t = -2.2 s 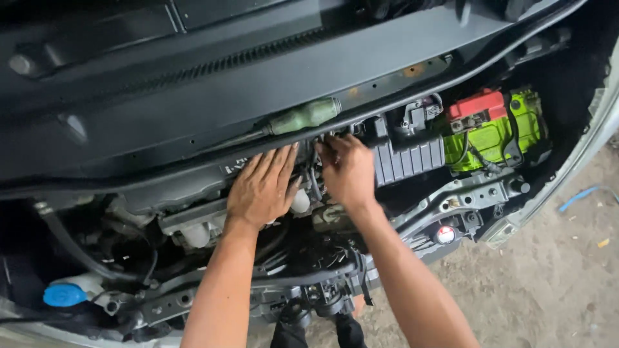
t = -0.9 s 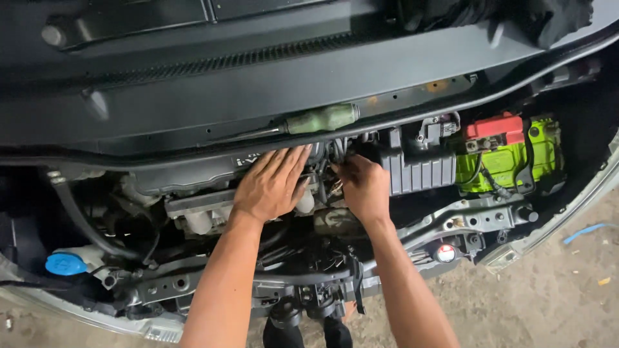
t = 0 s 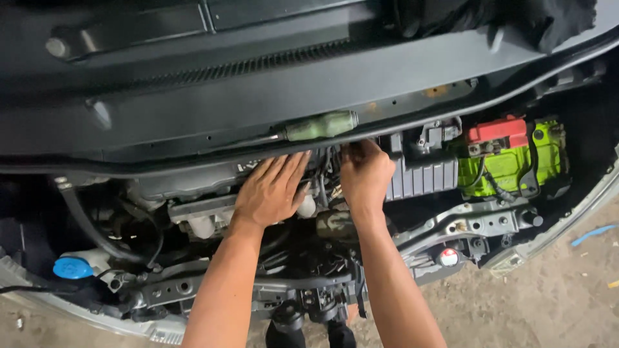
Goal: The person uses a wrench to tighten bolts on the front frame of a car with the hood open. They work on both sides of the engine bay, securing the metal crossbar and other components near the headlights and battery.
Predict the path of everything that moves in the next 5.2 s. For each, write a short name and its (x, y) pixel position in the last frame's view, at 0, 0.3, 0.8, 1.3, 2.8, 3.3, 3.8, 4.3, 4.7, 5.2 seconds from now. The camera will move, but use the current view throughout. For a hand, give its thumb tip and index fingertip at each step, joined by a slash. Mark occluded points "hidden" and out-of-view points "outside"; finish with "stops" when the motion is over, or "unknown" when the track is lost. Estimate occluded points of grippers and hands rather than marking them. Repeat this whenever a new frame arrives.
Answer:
right hand: (347, 153)/(350, 151) (349, 147)/(351, 155) (334, 181)/(338, 183) (330, 200)/(328, 193) (343, 182)/(347, 183) (336, 188)/(348, 194) (345, 187)/(346, 193) (340, 190)/(342, 180) (346, 186)/(343, 175) (349, 191)/(351, 183)

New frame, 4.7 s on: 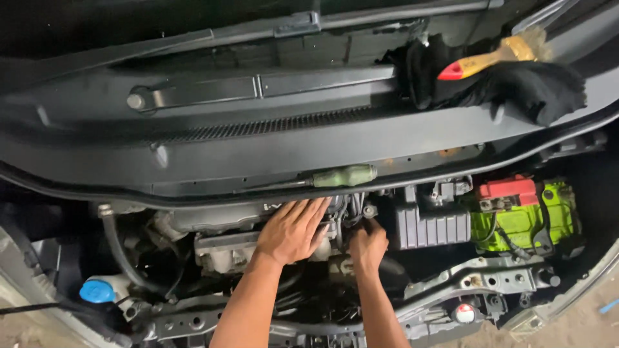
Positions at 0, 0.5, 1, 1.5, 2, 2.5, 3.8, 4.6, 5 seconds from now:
left hand: (323, 228)/(327, 200) (324, 229)/(328, 201) (329, 229)/(331, 198) (326, 230)/(329, 202) (331, 221)/(328, 198) (335, 217)/(327, 198) stops
right hand: (361, 227)/(359, 217) (364, 232)/(366, 225) (424, 248)/(426, 253) (389, 194)/(404, 193) (396, 191)/(398, 188) (430, 187)/(427, 186) (454, 192)/(460, 180) (458, 189)/(461, 179) (460, 192)/(465, 185)

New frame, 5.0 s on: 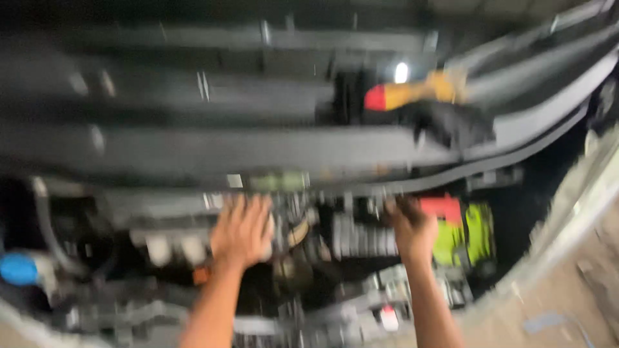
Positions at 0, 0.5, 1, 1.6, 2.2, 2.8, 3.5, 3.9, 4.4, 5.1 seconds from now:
left hand: (270, 220)/(267, 201) (380, 246)/(388, 223) (374, 224)/(385, 201) (387, 225)/(390, 201) stops
right hand: (390, 209)/(397, 204) (385, 205)/(392, 196) (392, 204)/(395, 204) (433, 238)/(441, 230) (421, 253)/(424, 235) (397, 248)/(402, 241) (398, 230)/(392, 206) (400, 227)/(395, 206) (466, 200)/(466, 192) (487, 167)/(495, 162)

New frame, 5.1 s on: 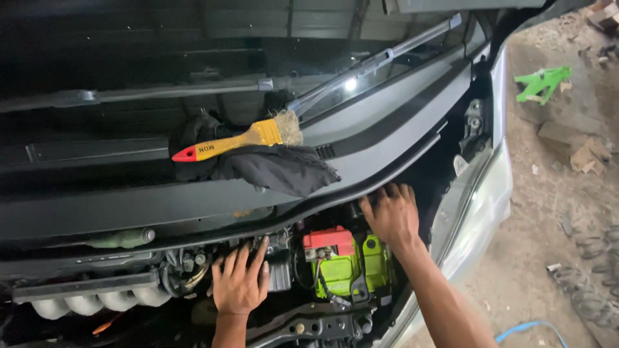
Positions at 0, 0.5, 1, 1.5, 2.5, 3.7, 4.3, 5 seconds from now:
left hand: (264, 264)/(266, 239) (264, 263)/(266, 239) (266, 261)/(268, 237) (263, 263)/(265, 239) (340, 294)/(336, 298) outside outside outside
right hand: (362, 197)/(376, 191) (389, 177)/(392, 191) (386, 177)/(393, 178) (372, 284)/(380, 255) (389, 299)/(389, 296) outside outside outside

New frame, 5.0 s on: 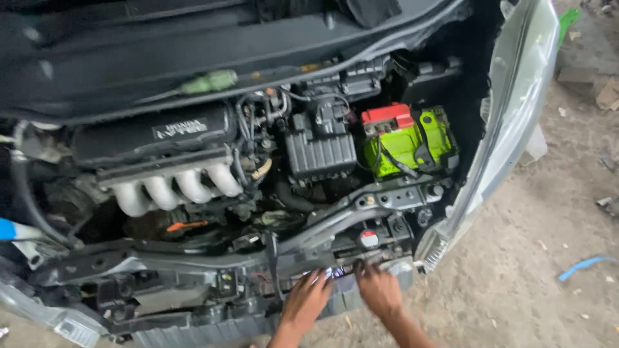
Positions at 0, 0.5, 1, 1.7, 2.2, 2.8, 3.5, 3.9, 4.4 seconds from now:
left hand: (327, 290)/(331, 279) (292, 287)/(291, 287) (248, 328)/(255, 316) (212, 297)/(191, 246) (202, 304)/(196, 248) (182, 307)/(193, 248) (195, 298)/(197, 297) (198, 288)/(199, 288) (173, 292)/(180, 294)
right hand: (365, 278)/(359, 261) (338, 286)/(331, 271) (285, 294)/(285, 289) (250, 287)/(255, 285) (248, 289)/(259, 288) (240, 294)/(249, 290) (244, 295)/(253, 293) (244, 295)/(252, 295) (233, 284)/(244, 290)

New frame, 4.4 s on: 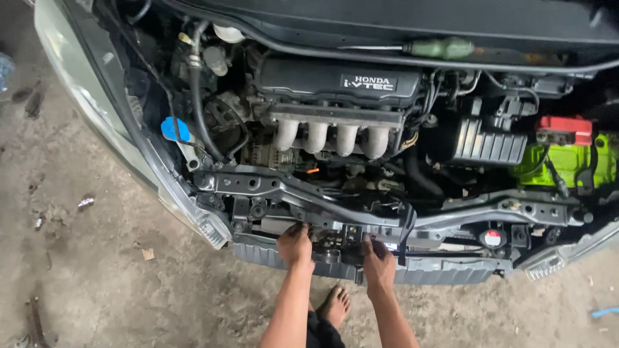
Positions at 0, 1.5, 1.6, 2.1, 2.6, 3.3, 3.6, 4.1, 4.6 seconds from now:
left hand: (305, 224)/(306, 226) (363, 188)/(354, 190) (361, 188)/(350, 194) (360, 193)/(346, 196) (357, 194)/(344, 200) (356, 192)/(347, 200) (359, 194)/(357, 182) (221, 184)/(213, 161) (226, 184)/(227, 164)
right hand: (366, 236)/(364, 241) (419, 204)/(420, 211) (418, 202)/(417, 209) (389, 170)/(386, 177) (366, 193)/(364, 196) (406, 186)/(415, 211) (403, 185)/(410, 207) (239, 161)/(255, 160) (221, 149)/(241, 132)

